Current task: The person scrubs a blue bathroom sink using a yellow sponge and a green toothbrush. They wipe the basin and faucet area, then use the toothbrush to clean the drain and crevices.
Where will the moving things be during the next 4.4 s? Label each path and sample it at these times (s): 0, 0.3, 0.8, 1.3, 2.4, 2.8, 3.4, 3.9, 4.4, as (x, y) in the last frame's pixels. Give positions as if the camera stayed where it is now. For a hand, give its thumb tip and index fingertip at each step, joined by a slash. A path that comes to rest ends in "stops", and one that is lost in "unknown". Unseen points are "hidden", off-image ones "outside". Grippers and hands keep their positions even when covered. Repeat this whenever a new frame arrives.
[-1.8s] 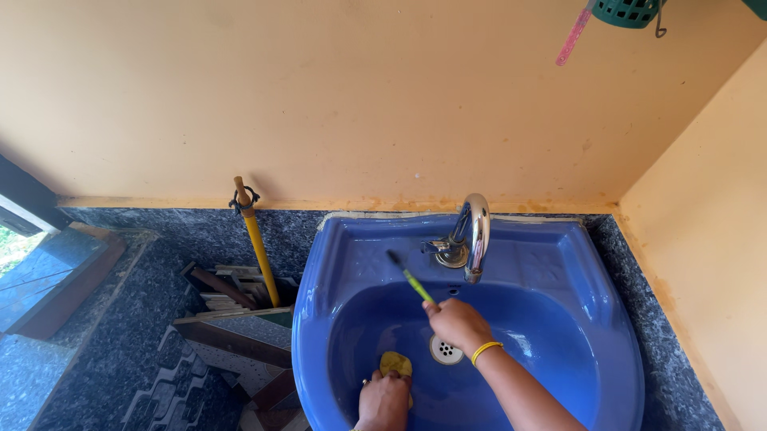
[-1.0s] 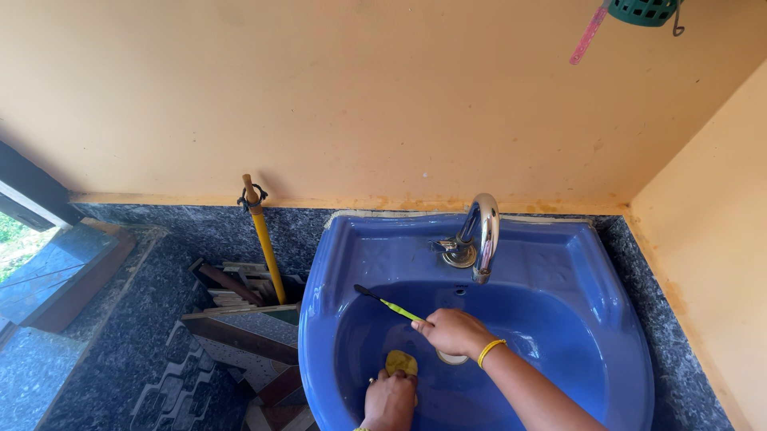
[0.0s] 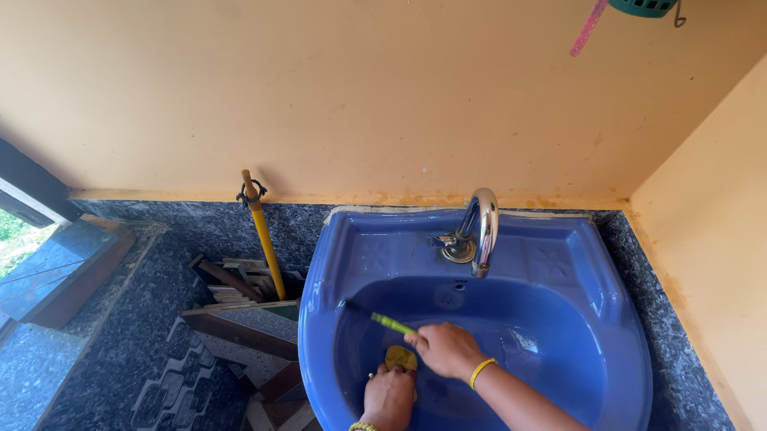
green and black toothbrush: (387, 322) (401, 334) (479, 342) (481, 361) (490, 304) (494, 304) (504, 293) (489, 293) (476, 279)
right hand: (409, 333)/(427, 349) (422, 343)/(439, 353) (494, 354)/(508, 368) (508, 383)/(510, 383) (517, 306)/(512, 299) (519, 302)/(515, 295) (528, 298)/(525, 289) (518, 302)/(515, 293) (501, 292)/(502, 289)

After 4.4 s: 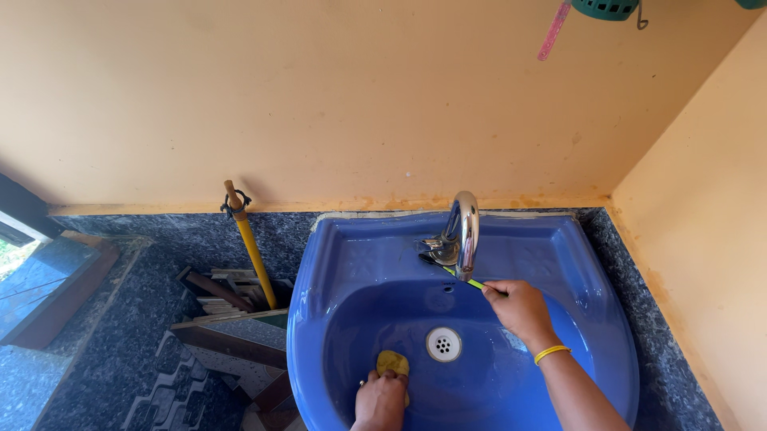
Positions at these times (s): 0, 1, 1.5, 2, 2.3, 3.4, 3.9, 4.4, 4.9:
green and black toothbrush: (463, 278) (452, 300) (455, 351) (470, 360) (474, 373) (474, 356) (472, 337) (451, 355) (473, 387)
right hand: (487, 289)/(488, 286) (467, 298)/(466, 292) (477, 353)/(479, 358) (494, 357)/(495, 355) (495, 358)/(498, 357) (497, 363)/(503, 369) (484, 340)/(488, 338) (474, 356)/(460, 348) (499, 375)/(484, 368)

